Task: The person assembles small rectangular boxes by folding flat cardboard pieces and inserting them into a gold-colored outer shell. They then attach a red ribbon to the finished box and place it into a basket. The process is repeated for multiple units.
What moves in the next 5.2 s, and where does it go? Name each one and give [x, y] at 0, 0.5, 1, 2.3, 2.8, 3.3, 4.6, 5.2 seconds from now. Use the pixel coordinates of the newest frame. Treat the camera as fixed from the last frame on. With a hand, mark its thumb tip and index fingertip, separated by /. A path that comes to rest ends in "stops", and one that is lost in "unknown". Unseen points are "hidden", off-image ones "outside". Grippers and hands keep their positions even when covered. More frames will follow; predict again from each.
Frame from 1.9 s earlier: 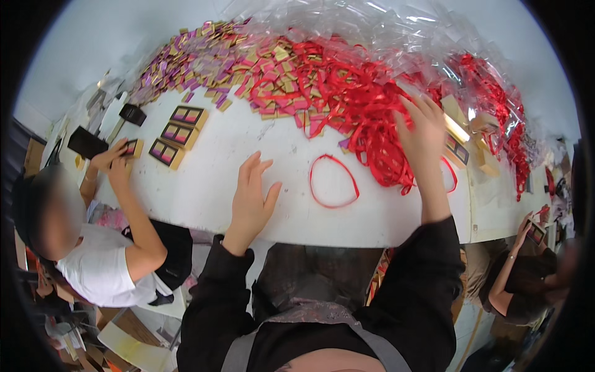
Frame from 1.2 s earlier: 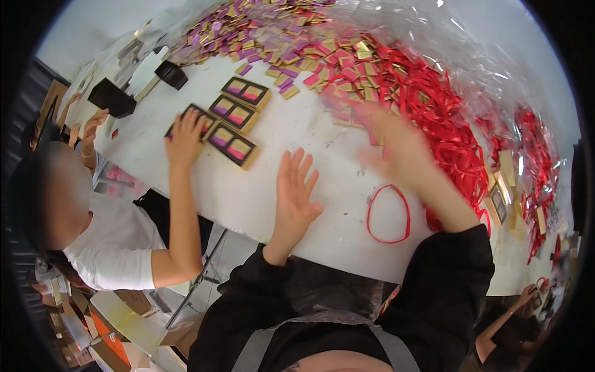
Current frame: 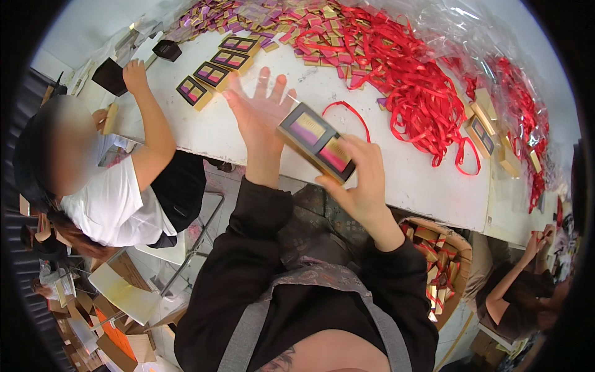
gold box with black insert: [316, 142] [368, 175] [339, 212] [500, 165] stops
gold box with black insert: [212, 75] [212, 75] [212, 75] [212, 75] [297, 84] [333, 89] stops
gold box with black insert: [194, 92] [194, 92] [194, 92] [194, 91] [273, 91] [318, 83] [359, 183] [334, 212]
clear plastic sleeve: [265, 112] [370, 175] [347, 213] hidden hidden hidden hidden hidden
clear plastic sleeve: hidden hidden hidden hidden [440, 44] [290, 81] [361, 175] [339, 211]
left hand: [220, 94]/[236, 72] [334, 159]/[336, 141] [357, 202]/[351, 176] [210, 90]/[190, 81] [290, 112]/[271, 85] [264, 75]/[277, 63] [341, 189]/[314, 148] [347, 202]/[343, 177]
right hand: [322, 175]/[347, 139] [399, 177]/[401, 149] [358, 185]/[361, 172] [484, 163]/[488, 152] [444, 58]/[448, 59] [332, 115]/[322, 100] [362, 168]/[375, 150] [356, 182]/[352, 174]

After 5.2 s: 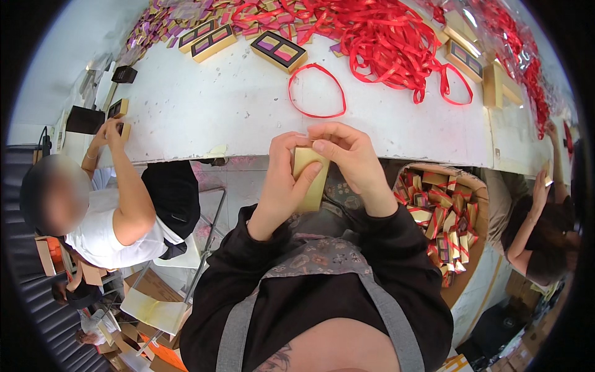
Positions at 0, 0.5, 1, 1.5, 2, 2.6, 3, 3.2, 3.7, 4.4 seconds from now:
gold box with black insert: [279, 52] [279, 52] [279, 52] [279, 52] [268, 88] [289, 85] [247, 64] [195, 117] [264, 108] [305, 144]
gold box with black insert: [310, 179] [317, 179] [473, 90] stops
clear plastic sleeve: hidden hidden outside [277, 73] [199, 89] [244, 66] [247, 68] [199, 124] [262, 105] [300, 146]
red ribbon loop: [317, 91] [317, 91] [317, 91] [317, 91] [317, 91] [317, 91] [317, 91] [266, 115] [339, 83] [327, 65]
red ribbon loop: hidden hidden hidden hidden [266, 46] [306, 69] [306, 69] [306, 69] [344, 75] [358, 103]
left hand: [318, 164]/[304, 139] [328, 169]/[313, 136] [289, 117]/[276, 90] [220, 78]/[271, 63] [174, 100]/[196, 71] [216, 65]/[249, 45] [204, 73]/[245, 44] [168, 126]/[191, 94] [248, 101]/[267, 91] [300, 158]/[271, 119]
right hand: [317, 140]/[313, 133] [346, 168]/[331, 149] outside [317, 96]/[306, 81] [292, 105]/[271, 69] [299, 114]/[314, 65] [278, 116]/[301, 52] [286, 117]/[289, 91] [334, 95]/[350, 80] [307, 144]/[312, 110]

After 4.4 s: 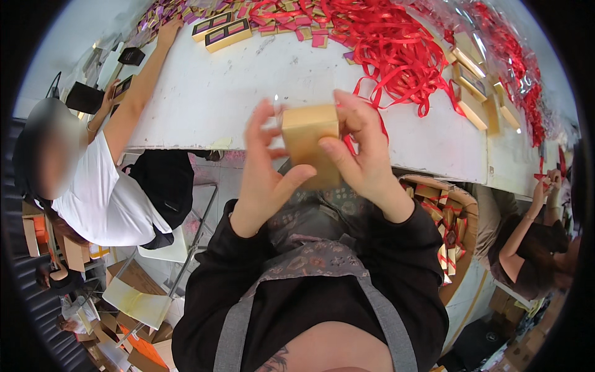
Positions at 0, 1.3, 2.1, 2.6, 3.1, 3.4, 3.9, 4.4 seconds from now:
gold box with black insert: [228, 35] [228, 35] [228, 35] [234, 60] [264, 84] [344, 145] [327, 191] [320, 193]
gold box with black insert: [313, 144] [452, 115] [475, 111] stops
clear plastic sleeve: [313, 144] [456, 107] hidden hidden hidden hidden hidden hidden
clear plastic sleeve: hidden hidden [260, 1] [161, 75] [257, 80] [344, 145] [329, 190] [323, 188]
left hand: [312, 157]/[286, 115] [357, 194]/[362, 134] [260, 48]/[251, 27] [134, 91]/[166, 56] [214, 79]/[251, 53] [307, 133]/[328, 134] [331, 167]/[328, 146] [331, 184]/[318, 146]
right hand: [321, 143]/[329, 111] [436, 134]/[452, 110] outside [255, 71]/[244, 42] [283, 127]/[307, 75] [346, 137]/[360, 103] [338, 158]/[343, 147] [342, 159]/[334, 147]

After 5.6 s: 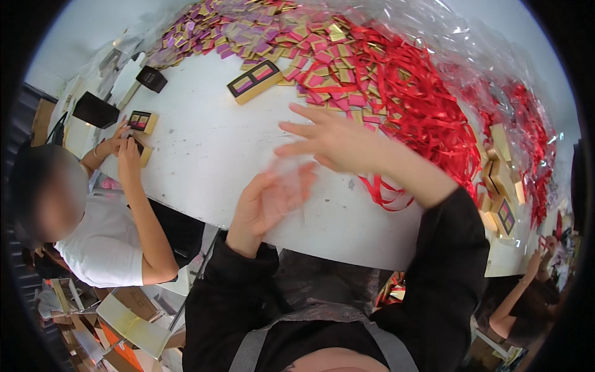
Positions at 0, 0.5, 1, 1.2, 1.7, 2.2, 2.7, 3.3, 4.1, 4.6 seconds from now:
gold box with black insert: [255, 82] [279, 176] [321, 243] [373, 276] [350, 301] [345, 302] [342, 306] [313, 271] [354, 240] [343, 251]
clear plastic sleeve: [286, 186] [204, 153] [318, 235] [372, 273] [349, 299] [345, 300] [341, 305] [312, 269] [353, 236] [341, 247]
red ribbon loop: [386, 189] [386, 189] [386, 189] [386, 189] [386, 189] [386, 189] [386, 189] [386, 189] [356, 224] [360, 217]
left hand: [253, 163]/[293, 152] [171, 160]/[197, 125] [281, 202]/[329, 192] [344, 264]/[358, 250] [358, 293]/[356, 265] [352, 300]/[348, 269] [345, 307]/[352, 282] [299, 262]/[314, 229] [350, 199]/[363, 193] [355, 242]/[350, 199]
right hand: [311, 147]/[283, 136] [308, 189]/[279, 159] [331, 284]/[371, 226] [365, 283]/[402, 248] [363, 277]/[373, 271] [362, 280]/[358, 272] [350, 291]/[350, 282] [332, 319]/[329, 313] [366, 267]/[366, 258] [335, 279]/[338, 261]

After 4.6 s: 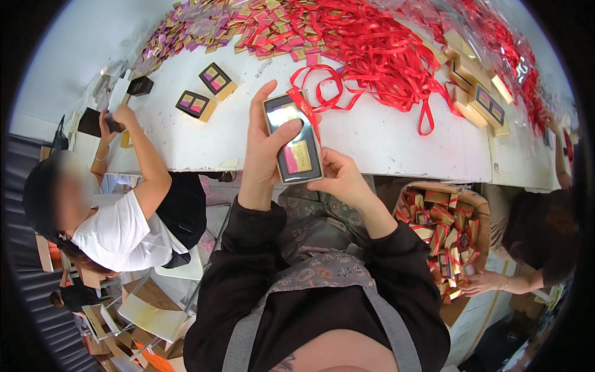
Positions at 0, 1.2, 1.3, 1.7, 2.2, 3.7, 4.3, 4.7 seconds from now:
gold box with black insert: [294, 139] [280, 128] [282, 131] [293, 140] [406, 209] hidden hidden hidden
gold box with black insert: [218, 81] [218, 81] [218, 81] [218, 81] [218, 81] [338, 101] [356, 126] [347, 147]
clear plastic sleeve: [294, 139] [280, 128] [282, 131] [293, 140] [406, 209] hidden hidden hidden
clear plastic sleeve: hidden hidden hidden hidden hidden [231, 101] [280, 107] [276, 99]
red ribbon loop: [305, 110] [282, 135] [284, 138] [294, 140] [405, 207] hidden hidden hidden
left hand: [294, 118]/[282, 89] [266, 110]/[247, 104] [268, 113]/[250, 107] [281, 122]/[256, 114] [359, 184]/[349, 145] [194, 106]/[236, 76] [243, 90]/[277, 83] [263, 87]/[275, 86]
right hand: [306, 184]/[306, 166] [309, 165]/[301, 167] [311, 166]/[306, 170] [331, 167]/[325, 174] [418, 226]/[422, 201] [324, 129]/[322, 103] [365, 160]/[360, 143] [361, 174]/[355, 161]

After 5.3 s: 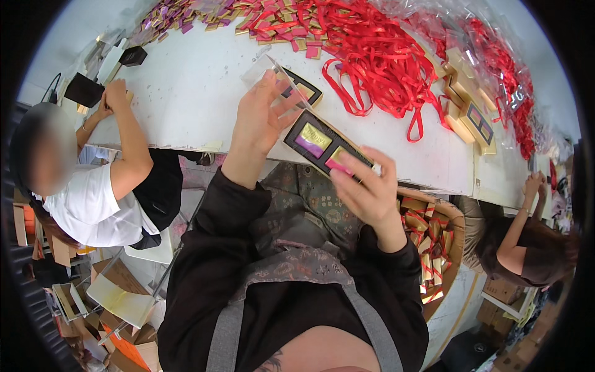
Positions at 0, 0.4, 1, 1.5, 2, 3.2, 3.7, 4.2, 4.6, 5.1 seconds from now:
gold box with black insert: [330, 152] [307, 138] [293, 227] [294, 253] [306, 251] [468, 101] stops
gold box with black insert: [299, 88] [299, 88] [299, 88] [299, 88] [299, 88] [299, 88] [299, 88] [325, 103] [307, 128] [323, 160]
gold box with black insert: hidden hidden hidden [206, 57] [206, 57] [266, 78] [267, 69] stops
clear plastic sleeve: [276, 90] [304, 138] [297, 232] [301, 256] [310, 253] hidden hidden hidden hidden hidden
clear plastic sleeve: hidden hidden hidden hidden hidden hidden outside [233, 87] [250, 93] [326, 157]
left hand: [270, 72]/[283, 78] [295, 98]/[311, 100] [300, 228]/[292, 194] [303, 251]/[304, 223] [313, 254]/[317, 225] [279, 91]/[280, 74] [278, 81]/[277, 65] [197, 76]/[236, 59] [213, 90]/[241, 68] [323, 178]/[284, 122]
right hand: [341, 182]/[336, 172] [312, 208]/[354, 152] [301, 203]/[304, 197] [315, 223]/[311, 220] [325, 249]/[320, 230] outside outside [344, 113]/[328, 89] [312, 155]/[329, 121] [329, 150]/[338, 131]

